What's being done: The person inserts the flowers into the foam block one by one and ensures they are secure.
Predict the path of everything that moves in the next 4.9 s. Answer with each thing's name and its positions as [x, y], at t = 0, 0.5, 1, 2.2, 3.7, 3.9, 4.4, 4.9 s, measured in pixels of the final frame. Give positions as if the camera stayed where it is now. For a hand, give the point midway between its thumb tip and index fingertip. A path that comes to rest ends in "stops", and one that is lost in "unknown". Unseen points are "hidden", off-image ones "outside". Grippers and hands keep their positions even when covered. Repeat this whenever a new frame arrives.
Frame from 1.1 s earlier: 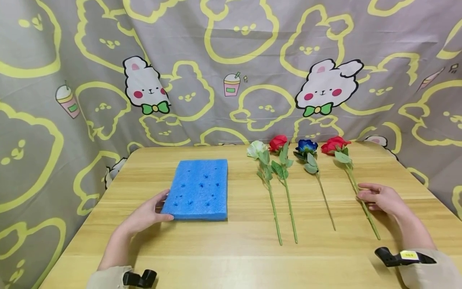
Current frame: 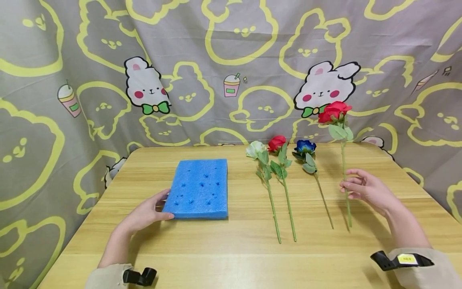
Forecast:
large red rose: [343, 144] [329, 131] [302, 126] [224, 104] [184, 103] [183, 104] [184, 108] [175, 120]
right hand: [347, 180] [324, 180] [292, 175] [224, 153] [185, 146] [185, 147] [184, 149] [180, 155]

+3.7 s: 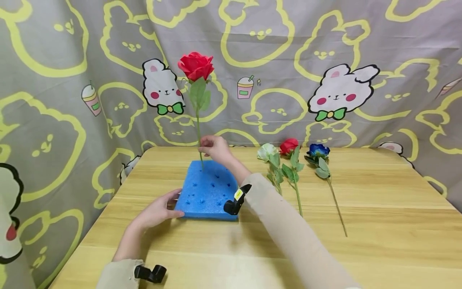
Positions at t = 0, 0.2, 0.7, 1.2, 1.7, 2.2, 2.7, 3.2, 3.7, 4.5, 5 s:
large red rose: [198, 104] [197, 105] [198, 109] [188, 121] [192, 119] stops
right hand: [198, 147] [198, 147] [196, 149] [193, 154] [195, 156] [196, 157] [208, 149] [233, 144] [264, 151] [325, 172] [343, 180]

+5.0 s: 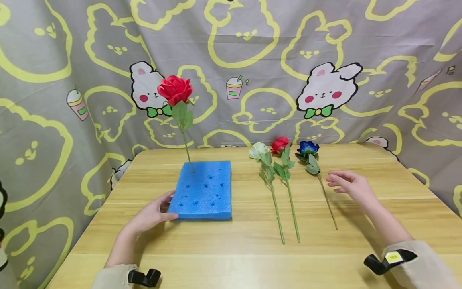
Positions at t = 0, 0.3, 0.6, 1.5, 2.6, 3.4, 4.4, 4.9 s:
blue rose: [318, 173] [318, 173] [318, 173] [318, 173] [313, 174] [312, 163] [306, 154] [299, 146]
right hand: [331, 175] [332, 178] [331, 180] [324, 185] [321, 189] [321, 187] [311, 180] [301, 176]

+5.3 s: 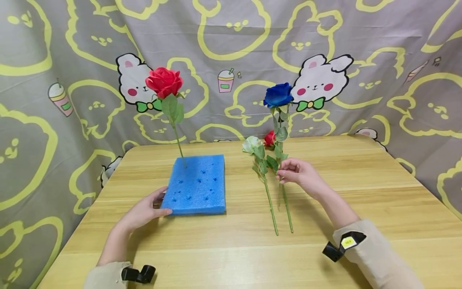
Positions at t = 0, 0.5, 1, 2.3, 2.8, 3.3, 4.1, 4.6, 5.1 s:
blue rose: [280, 135] [259, 133] [236, 133] [186, 134] [167, 139] [163, 138] [162, 136] [162, 145] [163, 148]
right hand: [280, 173] [260, 171] [236, 174] [191, 173] [173, 173] [167, 173] [166, 169] [167, 174] [168, 178]

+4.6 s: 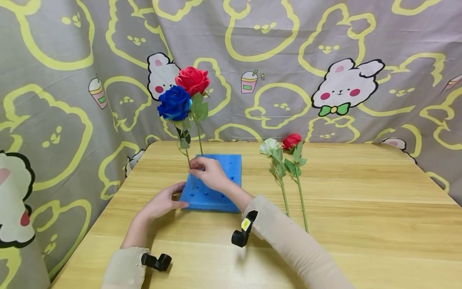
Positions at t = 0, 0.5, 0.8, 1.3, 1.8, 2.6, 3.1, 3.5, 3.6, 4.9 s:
right hand: [188, 169] [189, 173] [189, 173] [190, 174] [192, 174] [205, 168] [229, 163] [258, 164] [262, 164] [290, 186]

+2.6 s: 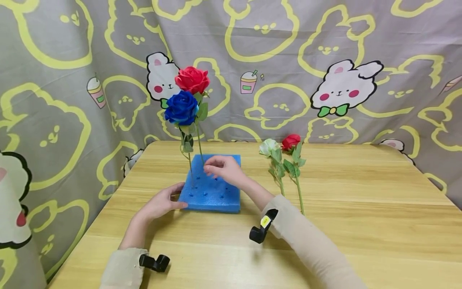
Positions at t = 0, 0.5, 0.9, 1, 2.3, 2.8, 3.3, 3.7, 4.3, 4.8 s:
pale green-white rose: [279, 175] [279, 175] [279, 175] [279, 175] [279, 175] [279, 175] [280, 177] [280, 176] [281, 165] [281, 149]
right hand: [204, 168] [228, 164] [257, 164] [261, 165] [289, 186] [284, 190] [283, 191] [285, 192] [286, 187] [283, 178]

